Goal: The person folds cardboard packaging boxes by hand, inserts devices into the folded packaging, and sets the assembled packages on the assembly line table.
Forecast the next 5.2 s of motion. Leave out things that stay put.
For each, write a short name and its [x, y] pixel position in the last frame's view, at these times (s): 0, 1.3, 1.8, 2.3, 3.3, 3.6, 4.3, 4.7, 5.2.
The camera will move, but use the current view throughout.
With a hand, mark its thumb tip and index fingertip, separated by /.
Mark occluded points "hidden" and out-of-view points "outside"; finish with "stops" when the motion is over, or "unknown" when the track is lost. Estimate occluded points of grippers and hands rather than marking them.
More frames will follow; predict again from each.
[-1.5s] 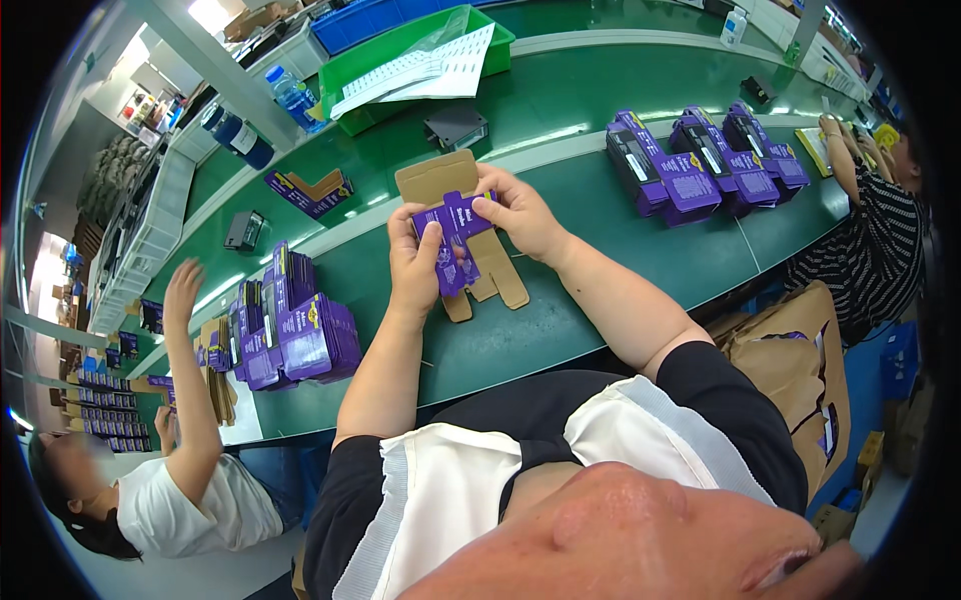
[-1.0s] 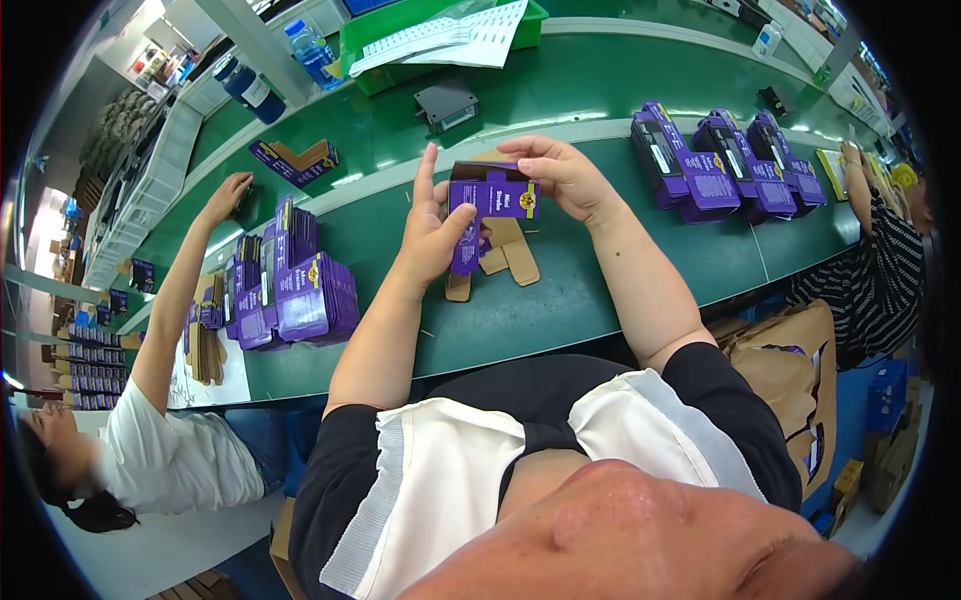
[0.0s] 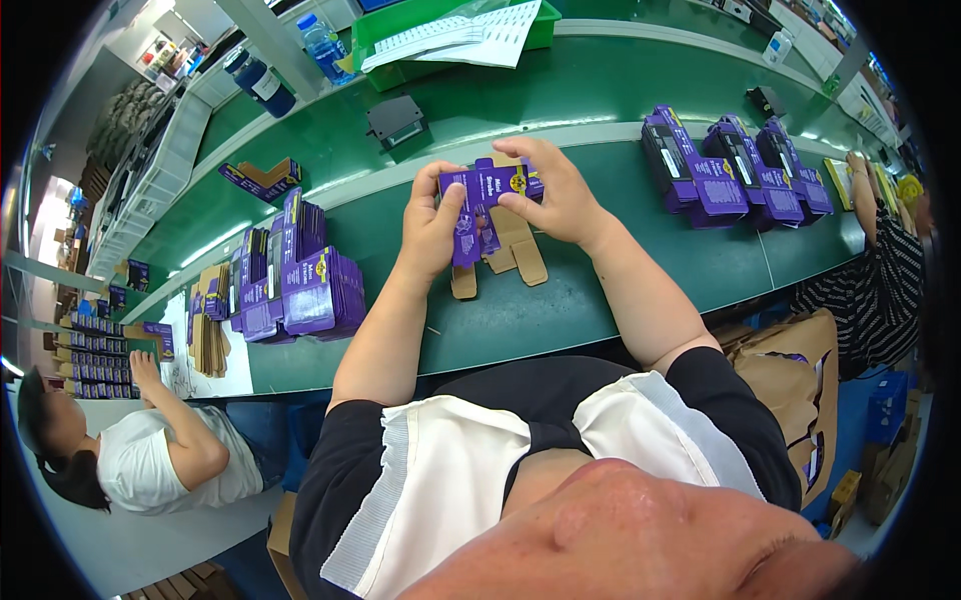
purple cardboard box: [480, 202] [484, 203] [482, 200] [481, 200] [461, 191] [466, 182] [583, 94] [575, 102] [575, 102]
purple cardboard box: [514, 243] [514, 243] [514, 243] [514, 243] [514, 243] [514, 243] [514, 243] [515, 207] [516, 187]
left hand: [456, 183]/[458, 170] [478, 201]/[468, 175] [469, 196]/[458, 172] [473, 198]/[463, 176] [422, 178]/[452, 175] [416, 172]/[448, 169] [421, 174]/[438, 170] [436, 179]/[437, 170] [470, 198]/[468, 165]
right hand: [500, 196]/[497, 154] [505, 188]/[511, 182] [514, 173]/[510, 159] [504, 187]/[504, 179] [511, 201]/[492, 171] [516, 181]/[497, 169] [558, 128]/[567, 104] [515, 203]/[511, 174] [500, 192]/[501, 164]

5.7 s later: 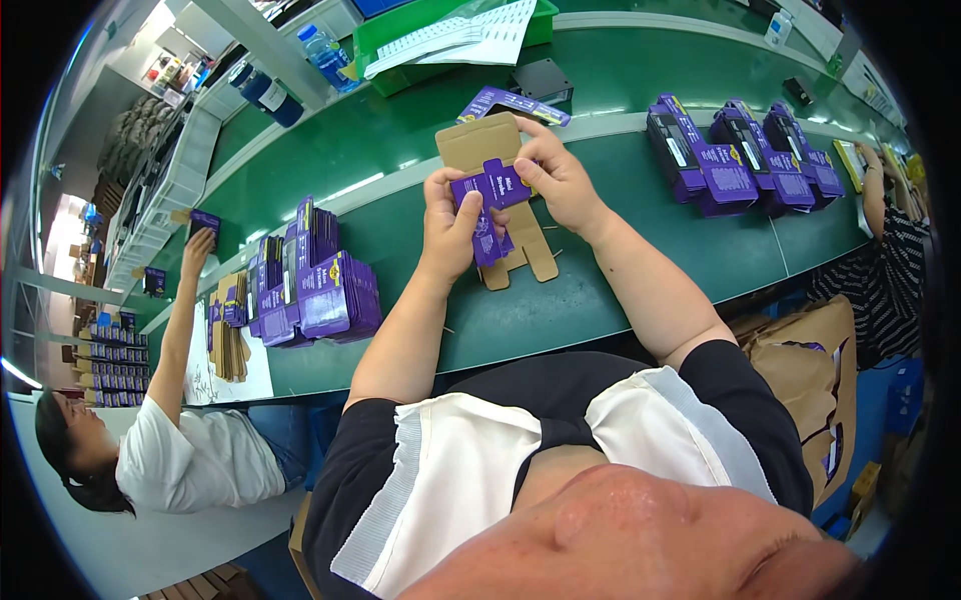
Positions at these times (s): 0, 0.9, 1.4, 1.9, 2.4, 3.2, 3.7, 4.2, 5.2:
purple cardboard box: [486, 189] [508, 188] [518, 196] [517, 201] [514, 204] [487, 204] [489, 199] [521, 192] [415, 130]
left hand: [477, 192]/[463, 175] [475, 191]/[454, 168] [494, 207]/[468, 153] [492, 205]/[480, 159] [501, 214]/[483, 163] [479, 195]/[466, 174] [482, 200]/[466, 176] [499, 214]/[488, 183] [437, 181]/[436, 171]
right hand: [514, 170]/[508, 141] [519, 164]/[510, 151] [526, 165]/[510, 157] [529, 184]/[506, 175] [527, 181]/[508, 175] [507, 197]/[497, 161] [507, 184]/[499, 173] [517, 189]/[517, 172] [523, 191]/[523, 150]

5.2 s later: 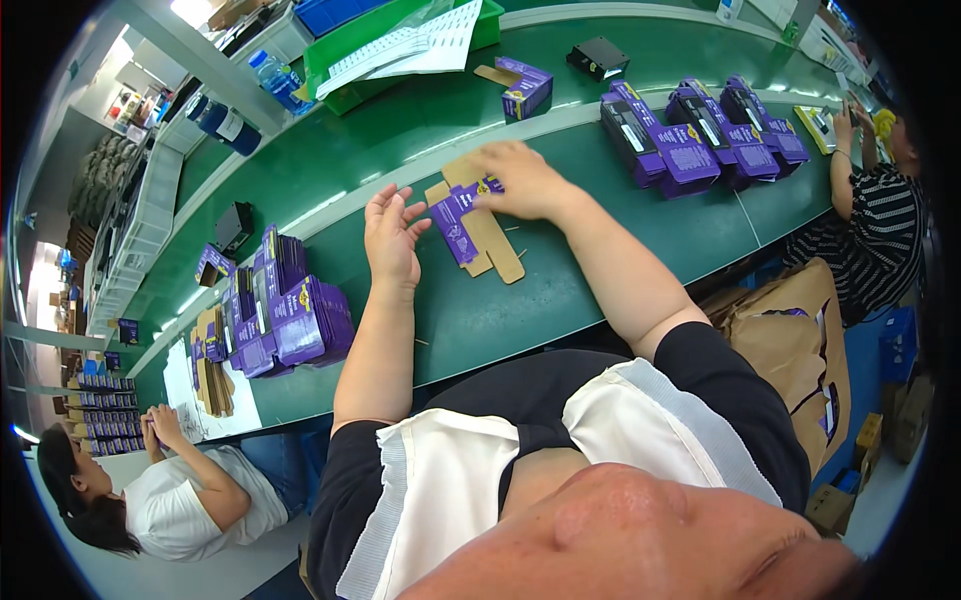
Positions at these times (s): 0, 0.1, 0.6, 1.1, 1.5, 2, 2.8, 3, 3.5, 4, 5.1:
purple cardboard box: [471, 213] [473, 210] [449, 185] [449, 184] [457, 207] [457, 209] [446, 215] [444, 219] [449, 216] [426, 206] [519, 90]
purple cardboard box: hidden hidden [486, 245] [486, 245] [486, 245] [486, 245] [486, 245] [486, 245] [486, 245] [486, 245] [475, 207]
left hand: [395, 195]/[394, 184] [396, 194]/[390, 185] [456, 203]/[422, 161] [442, 194]/[414, 174] [452, 216]/[410, 164] [448, 211]/[429, 167] [445, 212]/[432, 187] [434, 205]/[426, 184] [434, 210]/[423, 182] [389, 193]/[411, 191] [462, 228]/[440, 189]
right hand: [482, 194]/[478, 153] [484, 210]/[479, 173] [479, 184]/[484, 162] [486, 164]/[479, 138] [482, 154]/[472, 157] [480, 178]/[464, 176] [463, 195]/[458, 181] [461, 193]/[456, 181] [461, 182]/[460, 179] [474, 196]/[463, 176] [546, 109]/[551, 96]

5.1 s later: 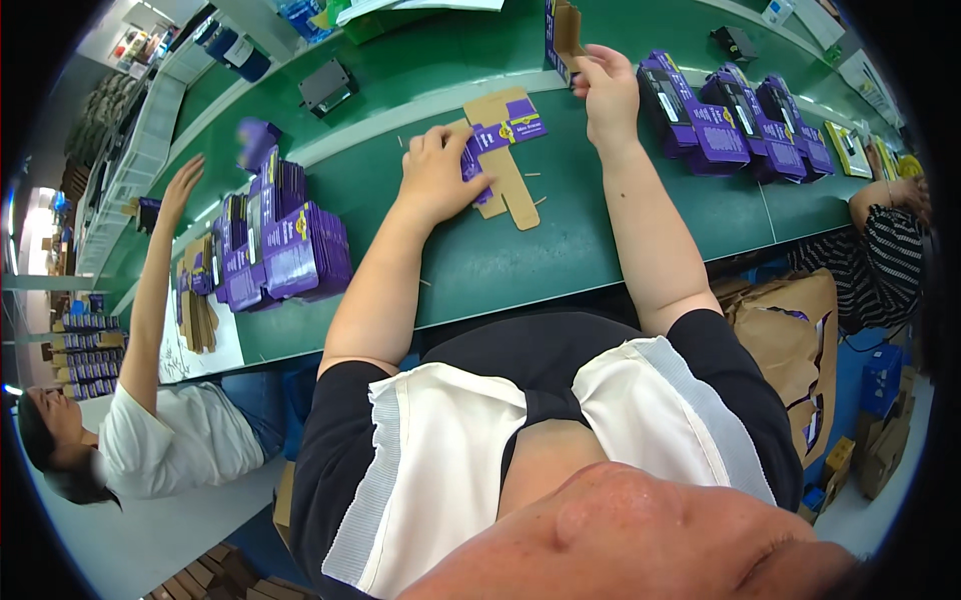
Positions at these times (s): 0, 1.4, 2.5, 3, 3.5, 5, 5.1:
purple cardboard box: [563, 37] [525, 59] [464, 31] stops
purple cardboard box: [497, 147] [448, 135] [427, 116] [411, 109] [482, 134] [469, 138] [469, 138]
left hand: [479, 168]/[461, 126] [416, 148]/[415, 133] [422, 130]/[412, 122] [414, 124]/[394, 128] [463, 139]/[452, 128] [428, 120]/[444, 129] [431, 121]/[447, 130]
right hand: [585, 62]/[591, 51] [543, 71]/[543, 53] [526, 149]/[529, 163] [458, 281]/[444, 291] [502, 84]/[513, 74] [482, 125]/[485, 124] [484, 121]/[488, 127]

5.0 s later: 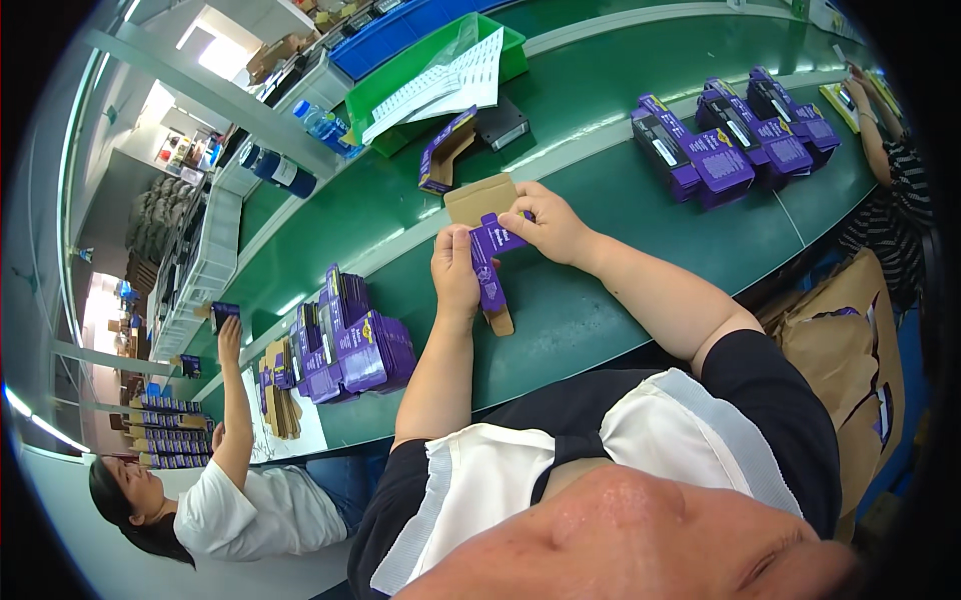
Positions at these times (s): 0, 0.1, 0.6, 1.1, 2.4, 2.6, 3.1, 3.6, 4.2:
purple cardboard box: [490, 240] [492, 240] [533, 226] [527, 242] [465, 248] [471, 256] [472, 252] [477, 250] [517, 242]
left hand: [457, 227]/[473, 232] [460, 228]/[476, 232] [471, 232]/[470, 221] [486, 242]/[483, 227] [469, 229]/[468, 218] [486, 237]/[482, 225] [484, 235]/[478, 222] [486, 236]/[478, 221] [484, 249]/[480, 228]
right hand: [503, 222]/[506, 219] [503, 219]/[510, 222] [505, 209]/[504, 193] [513, 208]/[501, 206] [513, 237]/[501, 203] [510, 234]/[499, 211] [510, 222]/[502, 212] [512, 224]/[505, 215] [509, 238]/[508, 220]

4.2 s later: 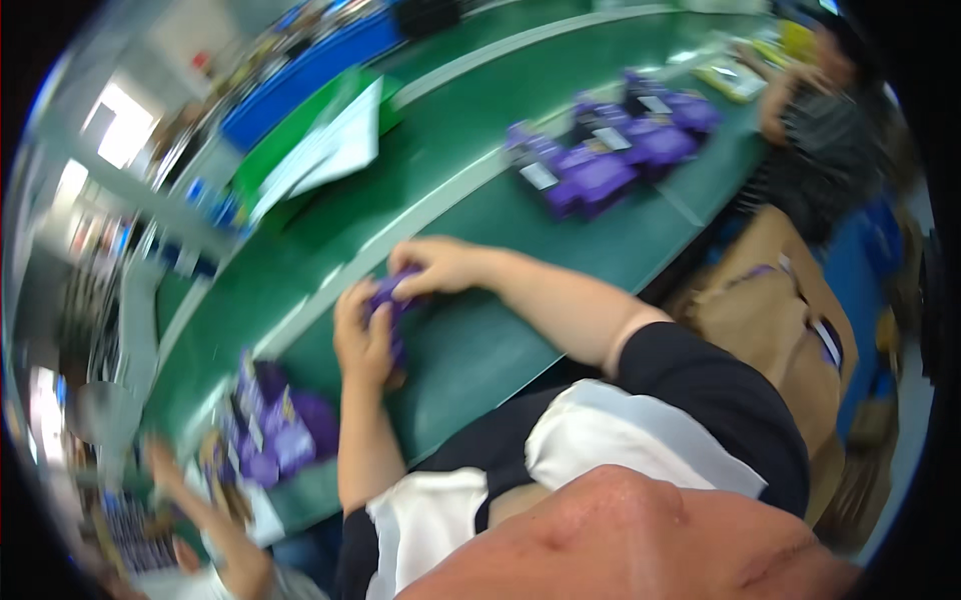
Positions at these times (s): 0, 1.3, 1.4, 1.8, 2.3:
purple cardboard box: [390, 300] [556, 185] stops
left hand: [381, 305]/[374, 286] [442, 438]/[438, 436] [443, 440]/[438, 438] [443, 455]/[434, 446] [426, 508]/[413, 497]
right hand: [403, 290]/[400, 272] [429, 203]/[432, 189] [429, 204]/[431, 189] [429, 207]/[430, 190] [433, 211]/[432, 194]

